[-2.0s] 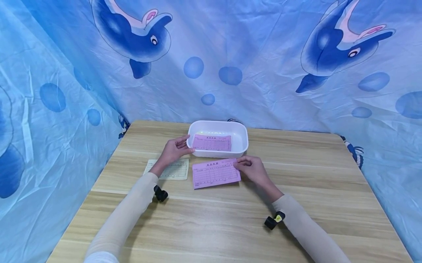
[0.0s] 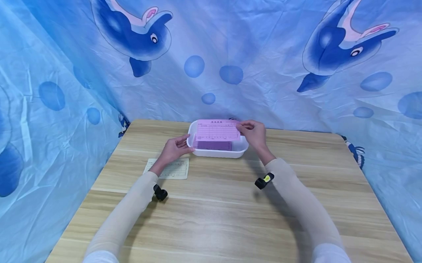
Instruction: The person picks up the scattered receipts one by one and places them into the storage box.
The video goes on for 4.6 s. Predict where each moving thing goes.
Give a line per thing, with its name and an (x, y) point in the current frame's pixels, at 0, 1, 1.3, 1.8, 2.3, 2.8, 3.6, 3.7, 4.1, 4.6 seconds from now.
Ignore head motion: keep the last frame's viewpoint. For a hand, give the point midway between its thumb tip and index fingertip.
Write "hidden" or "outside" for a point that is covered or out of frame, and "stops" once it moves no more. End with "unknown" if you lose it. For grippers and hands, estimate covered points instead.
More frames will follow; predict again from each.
pink receipt: (218, 130) (213, 136) (212, 138) (212, 143) stops
right hand: (234, 125) (226, 129) (225, 130) (228, 125) (225, 126) (215, 138) (191, 160) (190, 161) (184, 163) (180, 165)

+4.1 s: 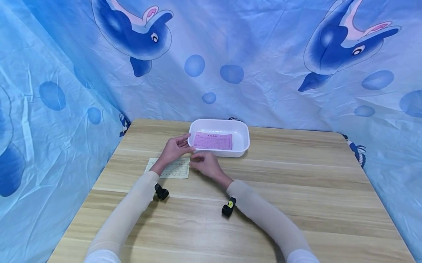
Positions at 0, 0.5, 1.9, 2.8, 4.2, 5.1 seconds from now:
pale yellow receipt: (168, 169) (168, 169) (176, 172) (197, 171) (213, 130) (210, 137)
right hand: (185, 162) (181, 164) (189, 165) (211, 161) (230, 124) (223, 129)

